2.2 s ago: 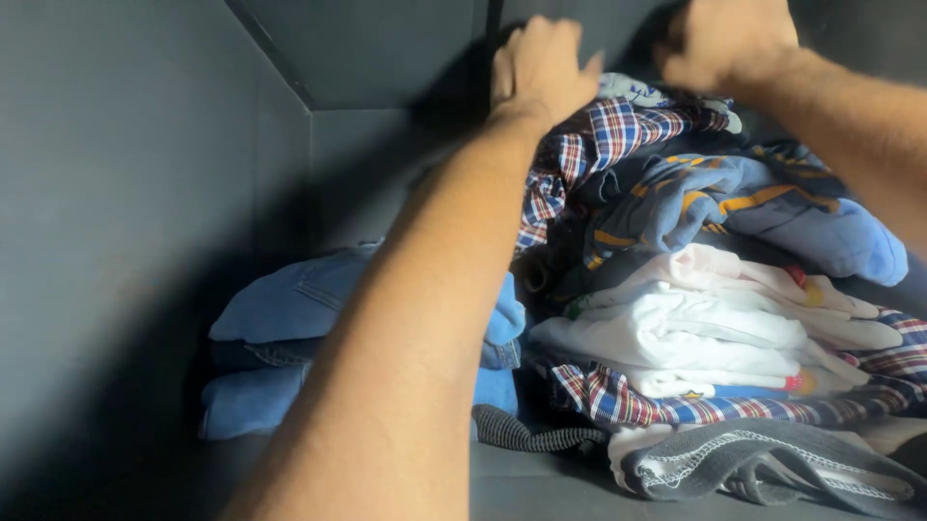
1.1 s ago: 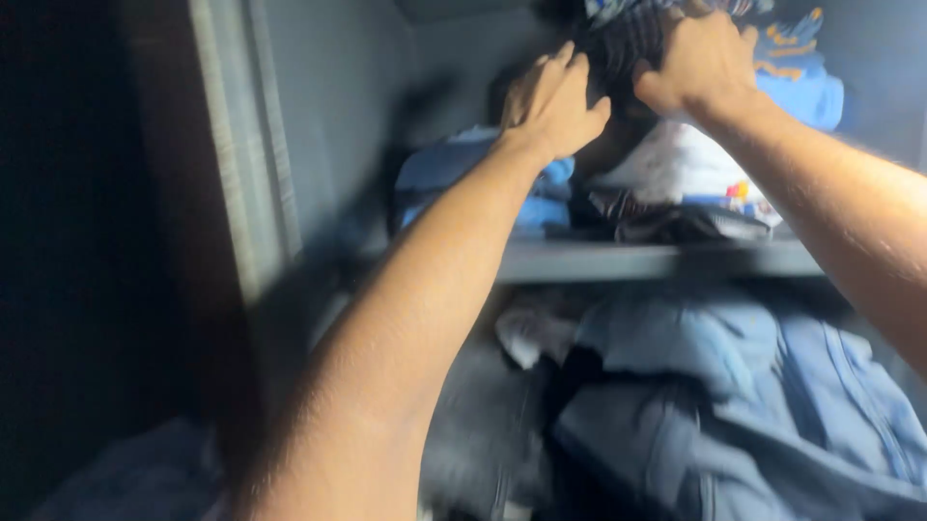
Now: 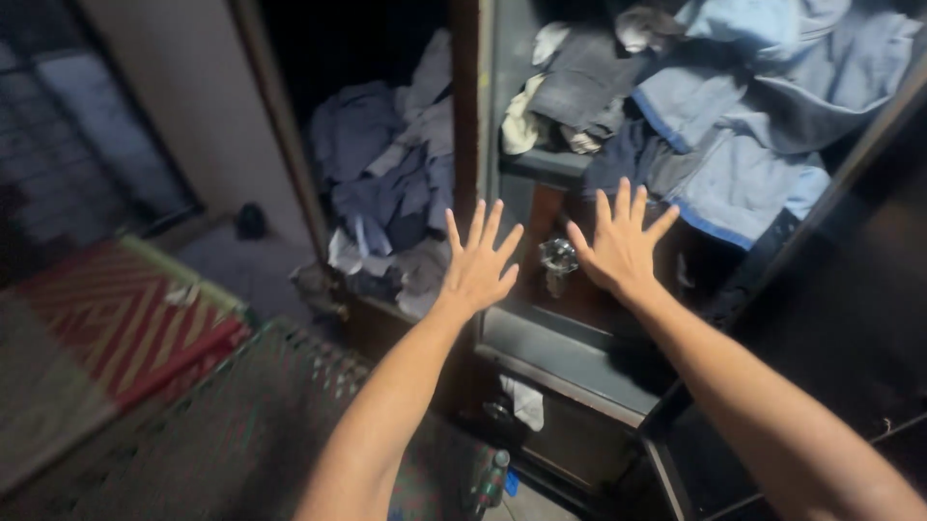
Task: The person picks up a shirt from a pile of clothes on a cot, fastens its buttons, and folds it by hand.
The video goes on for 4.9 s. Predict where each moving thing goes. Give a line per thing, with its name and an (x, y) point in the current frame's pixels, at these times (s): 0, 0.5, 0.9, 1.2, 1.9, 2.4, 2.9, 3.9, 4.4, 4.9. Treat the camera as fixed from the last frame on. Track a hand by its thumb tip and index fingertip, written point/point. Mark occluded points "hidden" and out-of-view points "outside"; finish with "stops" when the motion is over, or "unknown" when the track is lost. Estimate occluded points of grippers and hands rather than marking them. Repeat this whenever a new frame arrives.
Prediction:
dark shirt with white streak pattern: hidden outside outside outside (520, 355) (528, 405) (558, 511) (604, 500) outside outside
left hand: (514, 270)/(517, 225) (512, 263)/(512, 220) (498, 274)/(495, 234) (470, 308)/(464, 274) (501, 370)/(501, 346) (494, 411)/(487, 406) (523, 474)/(541, 468) (474, 459)/(485, 422) (460, 492)/(461, 447) (511, 407)/(524, 378)
right hand: (569, 227)/(602, 189) (596, 236)/(629, 199) (574, 270)/(596, 231) (559, 307)/(579, 268) (545, 409)/(530, 345) (557, 438)/(557, 425) (615, 473)/(594, 469) (664, 353)/(640, 339) (695, 395)/(672, 325) (594, 470)/(578, 379)

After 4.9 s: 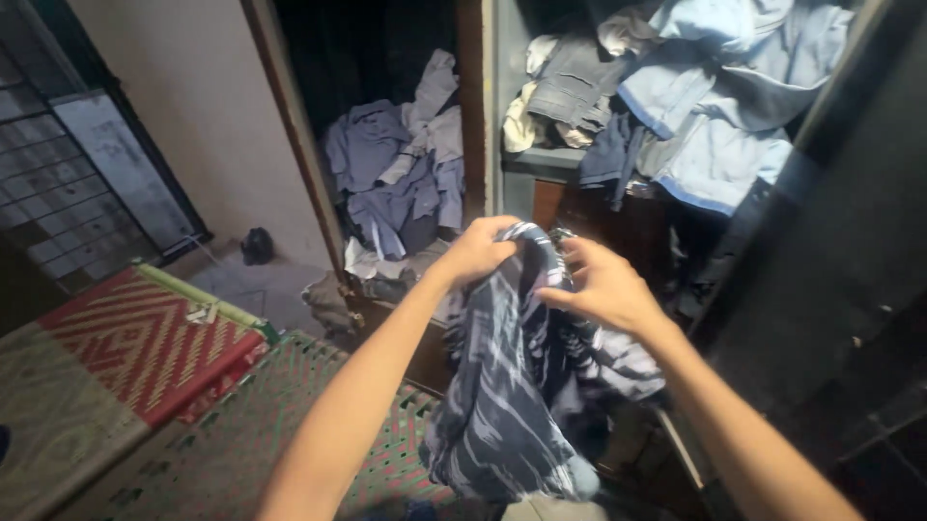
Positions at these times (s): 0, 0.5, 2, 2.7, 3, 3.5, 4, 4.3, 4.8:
dark shirt with white streak pattern: (519, 379) (531, 392) (503, 401) (494, 375) (498, 403) (505, 409) (491, 382) (493, 398) (502, 389)
left hand: (512, 246)/(530, 234) (469, 322)/(491, 305) (439, 292)/(434, 281) (445, 282)/(433, 274) (414, 307)/(432, 301) (405, 303)/(404, 272) (420, 317)/(423, 306) (413, 291)/(422, 313) (445, 305)/(424, 321)
right hand: (546, 294)/(565, 245) (602, 322)/(594, 310) (588, 310)/(590, 285) (574, 252)/(574, 271) (573, 339)/(576, 321) (585, 330)/(581, 319) (611, 289)/(609, 284) (604, 297)/(595, 303) (595, 277)/(580, 277)

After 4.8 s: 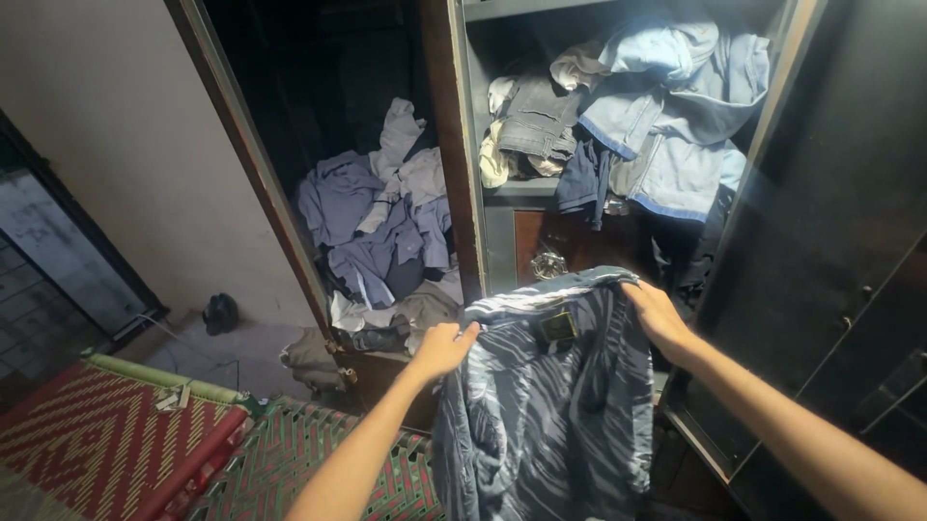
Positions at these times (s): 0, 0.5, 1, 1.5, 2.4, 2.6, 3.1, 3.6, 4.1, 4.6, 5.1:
dark shirt with white streak pattern: (547, 405) (552, 401) (565, 386) (558, 413) (551, 453) (549, 452) (549, 423) (546, 456) (599, 458) (550, 457) (549, 464)
left hand: (478, 327)/(456, 345) (442, 332)/(440, 318) (457, 306)/(461, 265) (443, 324)/(436, 315) (478, 355)/(489, 359) (499, 365)/(505, 354) (532, 364)/(511, 311) (524, 371)/(517, 358) (551, 400)/(553, 388) (546, 389)/(541, 374) (546, 408)/(534, 392)
right hand: (627, 287)/(610, 288) (638, 302)/(625, 321) (665, 264)/(655, 262) (668, 302)/(680, 303) (618, 369)/(603, 381) (604, 366)/(590, 363) (590, 356)/(578, 346) (577, 376)/(565, 376) (661, 380)/(642, 364) (604, 408)/(599, 409) (588, 412)/(584, 429)

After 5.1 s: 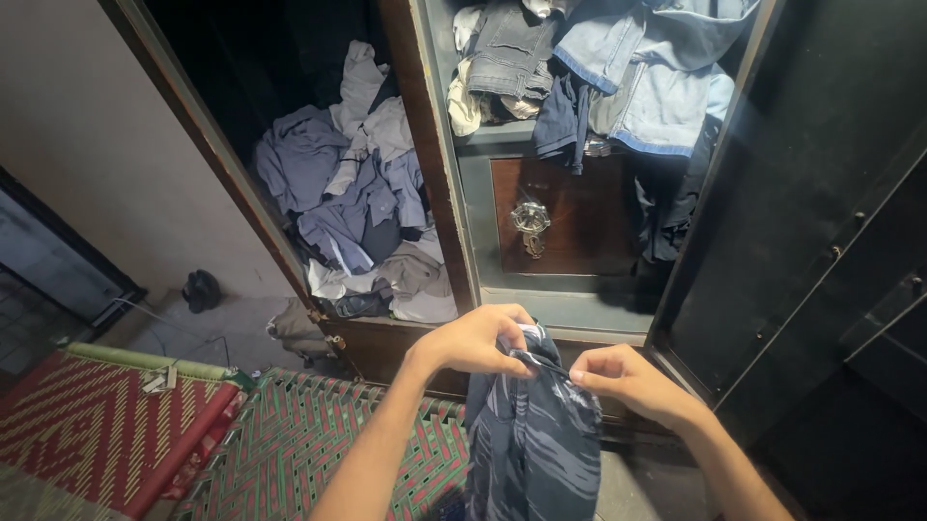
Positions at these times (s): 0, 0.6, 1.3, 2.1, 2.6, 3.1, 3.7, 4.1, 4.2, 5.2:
left hand: (526, 379)/(514, 363) (522, 373)/(510, 363) (536, 378)/(527, 383) (538, 371)/(551, 354) (515, 364)/(546, 339) (505, 349)/(532, 328) (535, 356)/(525, 343) (527, 357)/(522, 343) (532, 353)/(523, 342) (523, 314)/(518, 296)
right hand: (571, 378)/(568, 394) (585, 400)/(581, 409) (568, 376)/(570, 391) (584, 352)/(574, 359) (589, 336)/(571, 356) (588, 359)/(582, 372) (585, 356)/(575, 370) (578, 377)/(569, 387) (575, 365)/(571, 380) (566, 389)/(554, 386)

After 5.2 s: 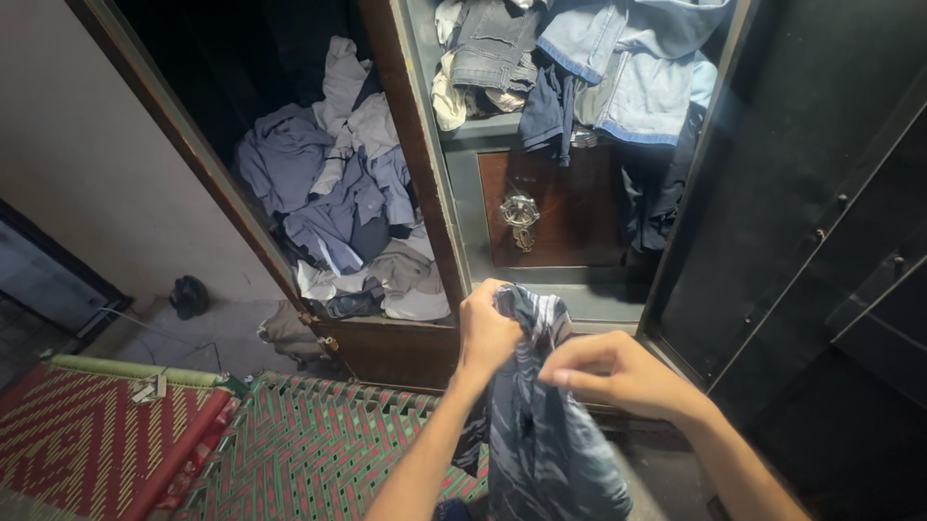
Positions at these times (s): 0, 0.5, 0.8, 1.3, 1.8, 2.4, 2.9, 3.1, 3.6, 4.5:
dark shirt with white streak pattern: (539, 420) (542, 401) (557, 416) (580, 422) (550, 422) (588, 414) (563, 410) (553, 403) (551, 394) (521, 398)
left hand: (518, 308)/(512, 290) (537, 323)/(529, 304) (547, 365)/(550, 320) (527, 348)/(523, 355) (546, 373)/(552, 340) (547, 344)/(542, 333) (543, 357)/(538, 346) (524, 339)/(524, 331) (509, 320)/(507, 311) (513, 289)/(509, 286)
right hand: (563, 381)/(552, 378) (578, 344)/(571, 333) (589, 337)/(576, 330) (622, 356)/(607, 341) (616, 342)/(605, 304) (598, 358)/(596, 350) (615, 338)/(604, 323) (620, 344)/(613, 334) (598, 353)/(608, 346) (550, 350)/(554, 339)

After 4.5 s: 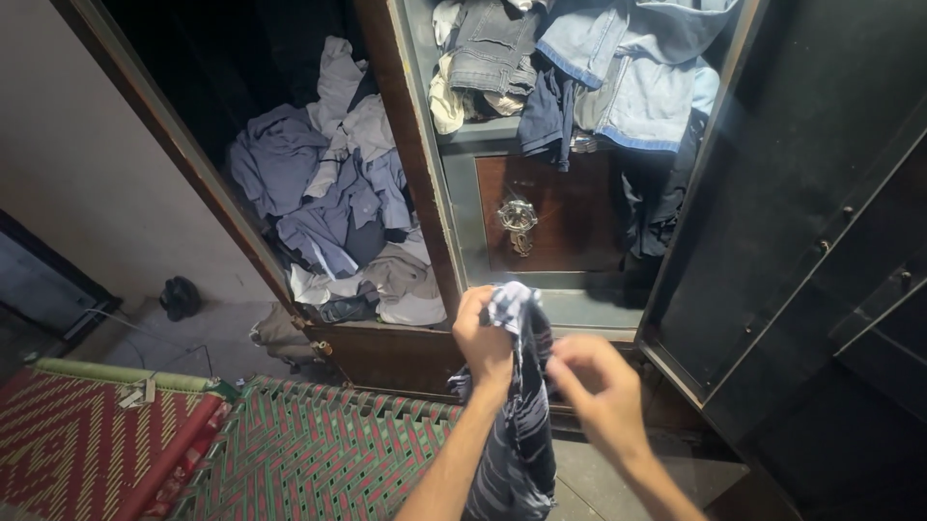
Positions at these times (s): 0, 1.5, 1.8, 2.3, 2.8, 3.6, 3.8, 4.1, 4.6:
dark shirt with white streak pattern: (519, 412) (590, 409) (604, 405) (604, 404) (550, 432) (532, 412) (530, 415) (526, 422) (527, 424)
left hand: (510, 299)/(506, 296) (558, 337)/(571, 350) (577, 347)/(584, 347) (575, 363)/(580, 372) (540, 333)/(547, 337) (507, 316)/(524, 321) (514, 317)/(526, 319) (516, 318)/(528, 322) (514, 327)/(526, 336)
right hand: (549, 364)/(553, 353) (621, 319)/(594, 296) (618, 285)/(607, 259) (622, 289)/(610, 257) (581, 328)/(597, 318) (548, 347)/(553, 340) (544, 347)/(548, 336) (545, 345)/(550, 337) (530, 356)/(532, 369)

